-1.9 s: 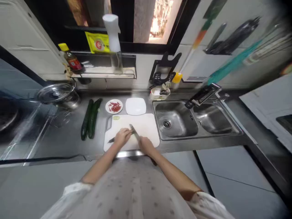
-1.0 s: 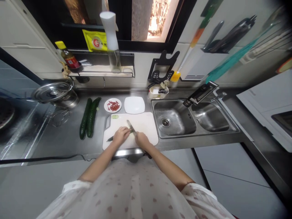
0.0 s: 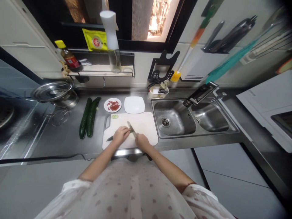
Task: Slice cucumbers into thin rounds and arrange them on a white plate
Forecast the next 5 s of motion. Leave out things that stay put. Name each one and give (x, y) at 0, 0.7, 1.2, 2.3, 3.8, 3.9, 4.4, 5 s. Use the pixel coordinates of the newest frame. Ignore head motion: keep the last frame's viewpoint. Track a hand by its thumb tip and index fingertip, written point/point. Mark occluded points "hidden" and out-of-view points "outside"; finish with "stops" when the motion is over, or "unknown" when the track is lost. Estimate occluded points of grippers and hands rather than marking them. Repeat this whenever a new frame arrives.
kitchen knife with black handle: (135, 134) (132, 130) (133, 132) (134, 133) (134, 133) (135, 135) (137, 139) (139, 142)
right hand: (138, 137)/(137, 137) (135, 133)/(134, 133) (136, 135)/(134, 134) (137, 136)/(136, 136) (137, 137)/(136, 136) (138, 138)/(136, 137) (141, 144)/(139, 143) (143, 147)/(141, 146)

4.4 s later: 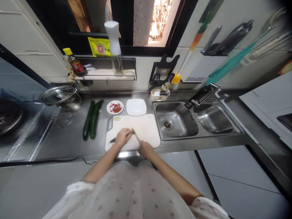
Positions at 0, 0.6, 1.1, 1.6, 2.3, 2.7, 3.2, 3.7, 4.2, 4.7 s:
kitchen knife with black handle: (139, 141) (141, 144) (138, 138) (135, 131) (140, 131) (140, 134) (142, 134) (146, 134) stops
thin cucumber slice: hidden hidden hidden hidden (135, 129) (135, 130) (135, 131) (121, 119) stops
left hand: (131, 133)/(133, 132) (132, 133)/(133, 132) (132, 133)/(133, 132) (131, 134)/(133, 132) (118, 127)/(119, 126) (133, 131)/(133, 128) (134, 131)/(134, 130) (121, 119)/(120, 119) stops
right hand: (143, 145)/(141, 145) (145, 149)/(143, 148) (141, 143)/(140, 142) (137, 134)/(137, 133) (144, 133)/(140, 129) (142, 134)/(137, 131) (145, 135)/(140, 131) (150, 136)/(145, 131) stops

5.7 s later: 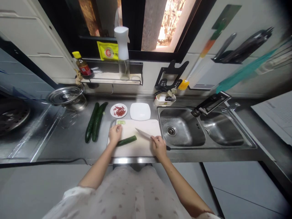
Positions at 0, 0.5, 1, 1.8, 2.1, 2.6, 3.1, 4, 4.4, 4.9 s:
kitchen knife with black handle: (150, 137) (147, 134) (142, 137) (139, 139) (139, 139) (140, 143) (139, 142) (139, 142) (137, 138) (138, 141)
left hand: (121, 127)/(121, 126) (131, 138)/(132, 137) (133, 139)/(135, 138) stops
right hand: (154, 140)/(151, 136) (148, 138)/(146, 138) (143, 140)/(143, 140) (140, 142)/(140, 141) (141, 142)/(140, 141) (143, 148)/(142, 147) (143, 147)/(141, 146) (142, 146)/(140, 144) (140, 142)/(138, 140) (142, 146)/(140, 144)

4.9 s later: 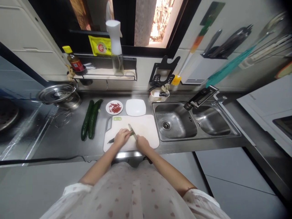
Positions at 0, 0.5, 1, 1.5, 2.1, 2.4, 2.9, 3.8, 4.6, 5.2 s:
right hand: (139, 140)/(137, 139) (136, 136)/(134, 134) (138, 140)/(137, 139) (136, 137)/(135, 136) (138, 140)/(136, 139) (137, 138)/(135, 136) (139, 142)/(137, 141) (136, 136)/(134, 133) (137, 139)/(136, 137) (135, 135)/(133, 133)

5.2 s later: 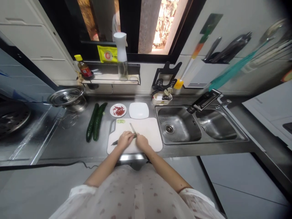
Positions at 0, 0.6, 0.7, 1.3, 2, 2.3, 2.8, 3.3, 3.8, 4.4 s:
kitchen knife with black handle: (136, 134) (142, 146) (142, 147) (149, 146) (149, 144) stops
thin cucumber slice: hidden (137, 135) (137, 135) (137, 135) (138, 132) (139, 132) (126, 122) stops
left hand: (133, 136)/(135, 135) (133, 136)/(135, 135) (133, 136)/(135, 135) (136, 136)/(136, 133) (137, 134)/(138, 134) (139, 132)/(139, 134) (125, 122)/(125, 121) (123, 121)/(124, 119) (125, 122)/(124, 121) (127, 129)/(127, 128)
right hand: (138, 137)/(136, 136) (146, 153)/(144, 151) (146, 153)/(145, 152) (151, 148)/(150, 148) (150, 147)/(149, 147) stops

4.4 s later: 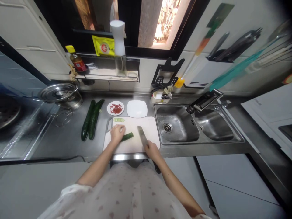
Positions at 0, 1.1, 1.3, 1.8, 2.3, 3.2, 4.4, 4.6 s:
kitchen knife with black handle: (145, 142) (137, 137) (137, 137) (136, 137) (137, 139) (134, 136) (136, 140) (136, 140)
left hand: (124, 128)/(124, 127) (131, 136)/(132, 134) stops
right hand: (147, 145)/(145, 145) (139, 141)/(138, 140) (139, 141)/(138, 139) (138, 140)/(137, 139) (140, 144)/(138, 142) (137, 139)/(136, 137) (139, 144)/(138, 143) (139, 144)/(138, 142)

